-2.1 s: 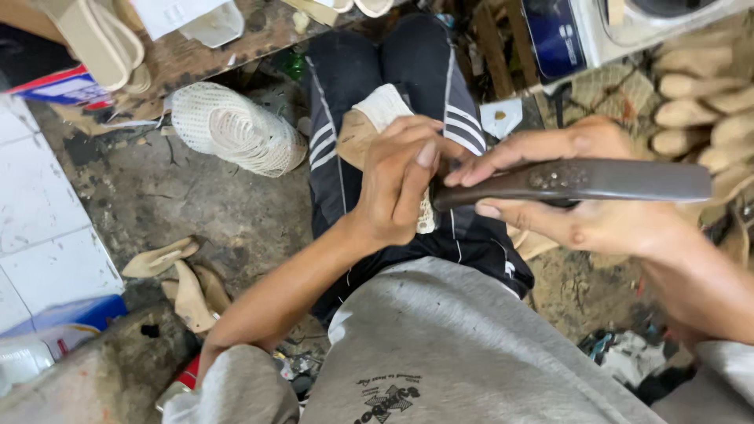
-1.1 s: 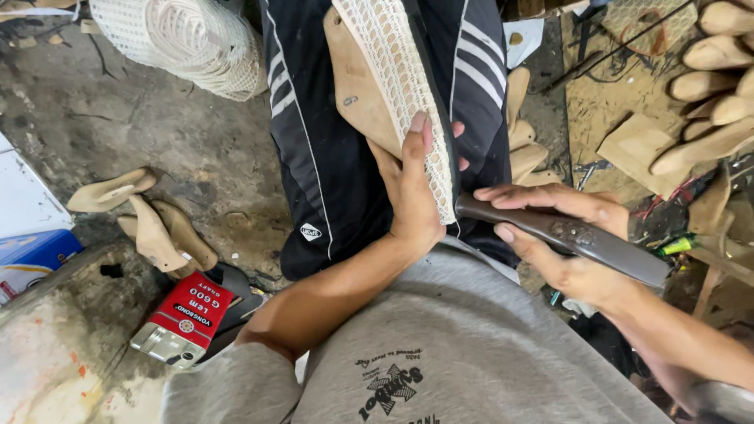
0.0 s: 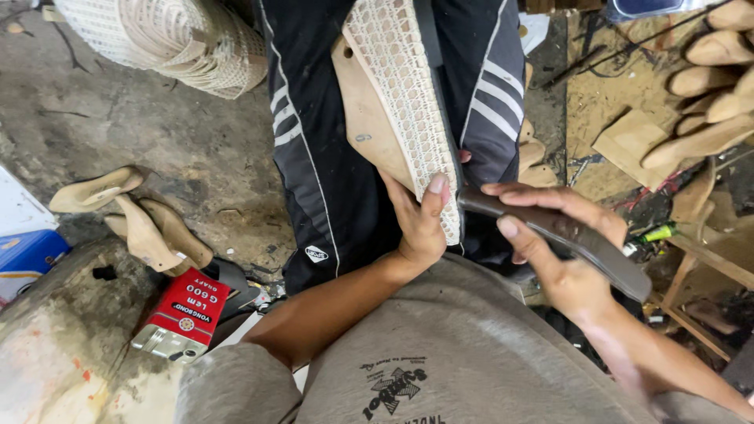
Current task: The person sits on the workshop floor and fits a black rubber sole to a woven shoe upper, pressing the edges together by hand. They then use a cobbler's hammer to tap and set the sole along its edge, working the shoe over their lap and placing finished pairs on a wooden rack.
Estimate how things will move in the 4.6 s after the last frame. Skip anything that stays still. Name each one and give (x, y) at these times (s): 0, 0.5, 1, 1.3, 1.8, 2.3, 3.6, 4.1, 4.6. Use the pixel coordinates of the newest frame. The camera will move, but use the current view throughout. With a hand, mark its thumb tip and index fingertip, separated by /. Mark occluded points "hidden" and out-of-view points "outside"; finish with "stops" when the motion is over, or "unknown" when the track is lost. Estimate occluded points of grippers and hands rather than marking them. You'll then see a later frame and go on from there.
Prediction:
cream woven shoe on a wooden last: (398, 106) (407, 109) (414, 116) (411, 105) (410, 163) (419, 150) (423, 125) (415, 142) (466, 157)
cobbler's hammer with black handle: (554, 233) (552, 202) (552, 138) (540, 103) (524, 179) (539, 159) (557, 87) (573, 38) (589, 172)
left hand: (439, 177)/(396, 134) (443, 185)/(401, 141) (452, 190)/(419, 142) (447, 177)/(435, 140) (415, 103)/(414, 71) (442, 86)/(443, 65) (448, 92)/(446, 59) (430, 87)/(432, 65) (467, 107)/(456, 122)
right hand: (504, 221)/(505, 198) (510, 182)/(509, 160) (499, 121)/(497, 98) (507, 86)/(501, 69) (529, 156)/(511, 136) (509, 154)/(507, 134) (535, 91)/(528, 70) (509, 64)/(494, 52) (593, 167)/(584, 124)

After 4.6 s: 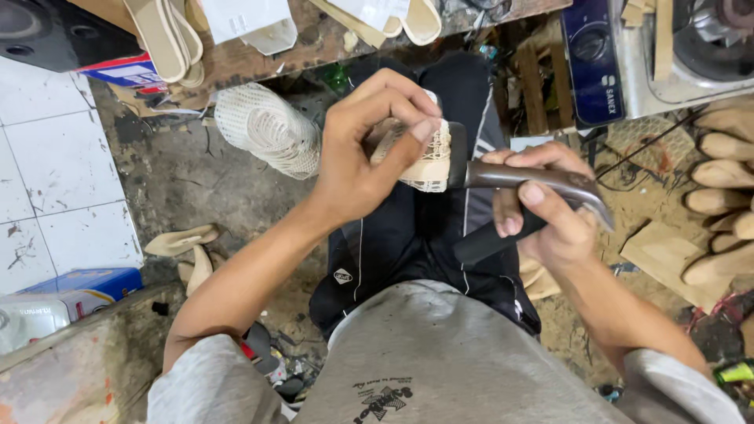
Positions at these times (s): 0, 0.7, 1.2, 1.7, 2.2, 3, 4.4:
cream woven shoe on a wooden last: (429, 159) (427, 133) (420, 143) (418, 169) (409, 169) (434, 197) (446, 198)
cobbler's hammer with black handle: (530, 198) (585, 237) (548, 217) (564, 275) (556, 245) (531, 280) (533, 210)
left hand: (426, 130)/(422, 139) (439, 190)/(437, 186) (429, 192)/(422, 187) (442, 244)/(442, 235) (427, 237)/(429, 230) (431, 227)/(433, 216) (439, 238)/(441, 230)
right hand: (530, 193)/(521, 167) (535, 245)/(527, 217) (521, 228)/(511, 204) (525, 285)/(516, 257) (504, 258)/(493, 228) (517, 270)/(510, 259) (491, 227)/(484, 214)

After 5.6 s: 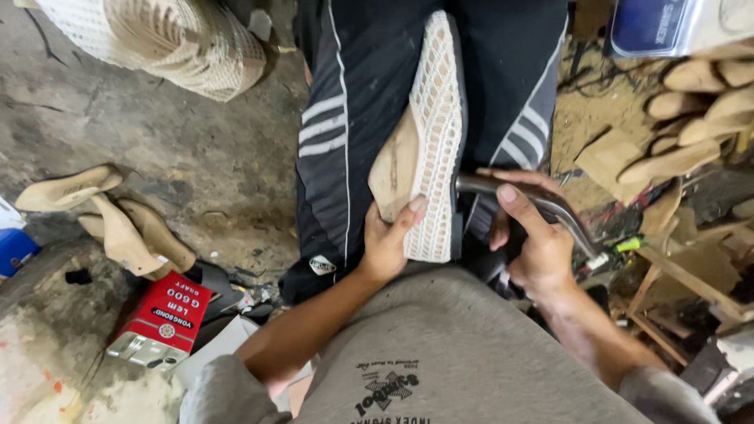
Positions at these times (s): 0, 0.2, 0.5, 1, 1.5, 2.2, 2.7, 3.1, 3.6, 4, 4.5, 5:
cream woven shoe on a wooden last: (426, 147) (425, 152) (427, 154) (431, 156) (431, 155) (425, 158) (404, 193) (408, 186) (417, 182) (420, 183) (415, 184) (416, 198)
cobbler's hammer with black handle: (530, 207) (538, 207) (547, 206) (547, 177) (545, 161) (547, 174) (507, 199) (533, 197) (535, 170) (547, 147) (571, 63) (604, 108)
left hand: (416, 206)/(415, 188) (417, 207)/(417, 189) (419, 209)/(420, 194) (420, 209)/(421, 192) (423, 211)/(424, 195) (421, 220)/(408, 180) (427, 57)/(455, 85) (414, 38)/(462, 88) (417, 38)/(464, 96) (420, 43)/(466, 99) (419, 44)/(450, 87) (464, 130)/(457, 73)
right hand: (506, 190)/(501, 176) (495, 186)/(496, 170) (497, 182)/(502, 165) (511, 160)/(509, 143) (522, 135)/(514, 121) (547, 134)/(524, 121) (502, 175)/(483, 158) (492, 183)/(491, 167) (508, 152)/(500, 137) (499, 138)/(498, 116) (484, 96)/(483, 80) (552, 104)/(543, 80)

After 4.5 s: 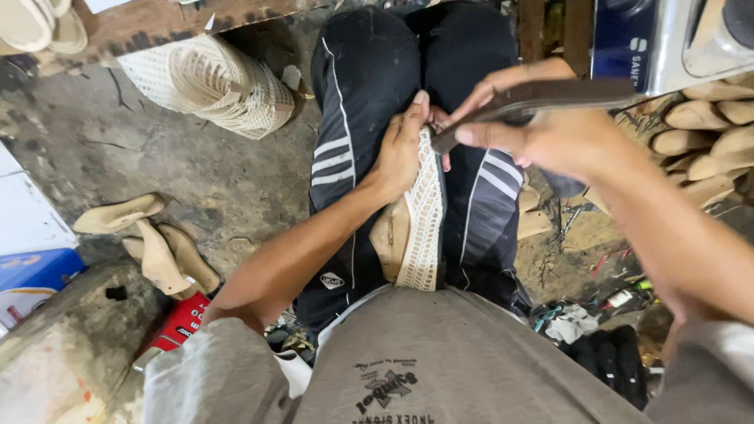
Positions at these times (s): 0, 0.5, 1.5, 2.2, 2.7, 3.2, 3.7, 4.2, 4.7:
cream woven shoe on a wooden last: (418, 212) (417, 222) (457, 163) (449, 177) (410, 182) (455, 100) (442, 111) (423, 110) (435, 111)
cobbler's hammer with black handle: (540, 108) (568, 144) (620, 350) (599, 269) (509, 269) (524, 229) (593, 194) (580, 206) (579, 210)
left hand: (419, 94)/(448, 128) (454, 163)/(449, 117) (486, 231)/(548, 211) (480, 231)/(533, 200) (444, 237)/(432, 219) (550, 149)/(565, 69) (364, 112)/(335, 68) (373, 94)/(328, 40) (392, 102)/(341, 45)
right hand: (470, 135)/(468, 122) (523, 140)/(516, 122) (552, 297)/(576, 282) (592, 260)/(586, 222) (501, 253)/(490, 234) (532, 205)/(519, 185) (567, 173)/(572, 152) (532, 179)/(542, 160) (514, 179)/(522, 161)

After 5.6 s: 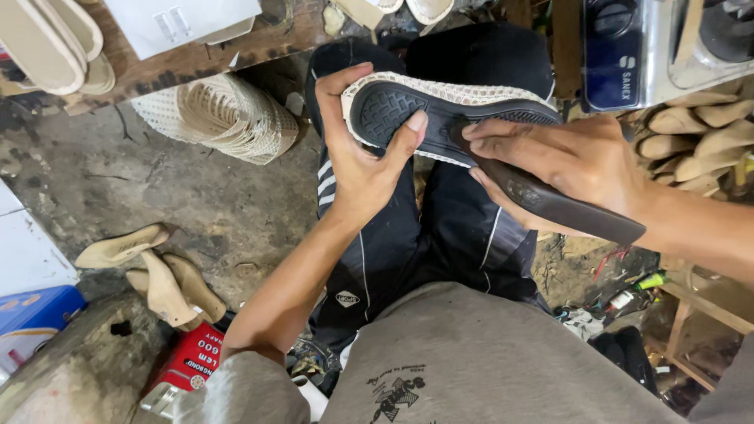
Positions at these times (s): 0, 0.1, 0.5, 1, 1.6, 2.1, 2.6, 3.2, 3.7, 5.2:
cream woven shoe on a wooden last: (448, 120) (445, 119) (437, 98) (446, 78) (438, 86) (439, 86) (433, 83) (432, 81) (439, 77) (436, 73)
cobbler's hammer with black handle: (548, 198) (554, 185) (503, 99) (506, 168) (586, 166) (510, 185) (599, 167) (584, 123) (492, 158) (449, 168)
left hand: (420, 118)/(367, 72) (420, 116)/(367, 74) (389, 81)/(351, 40) (362, 87)/(331, 57) (355, 90)/(330, 63) (352, 92)/(326, 66) (347, 89)/(322, 64) (347, 85)/(318, 56) (304, 63)/(329, 37) (304, 47)/(339, 30)
right hand: (478, 164)/(482, 137) (474, 161)/(478, 135) (445, 129)/(467, 99) (518, 231)/(501, 211) (577, 212)/(560, 189) (505, 204)/(509, 191) (585, 202)/(576, 176) (572, 161)/(552, 158) (491, 190)/(492, 168) (468, 200)/(464, 181)

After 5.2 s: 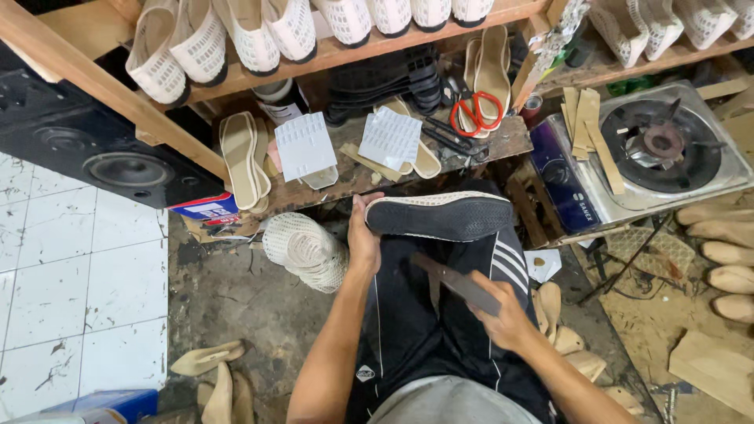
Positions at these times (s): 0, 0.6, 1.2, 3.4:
cream woven shoe on a wooden last: (439, 217) (449, 246) (458, 288) hidden
cobbler's hammer with black handle: (462, 286) (498, 385) stops
left hand: (360, 202)/(380, 196) (381, 238)/(397, 223) (432, 312)/(435, 289) (418, 5)/outside
right hand: (471, 301)/(469, 288) (524, 284)/(509, 286) (513, 272)/(501, 279) (738, 121)/outside

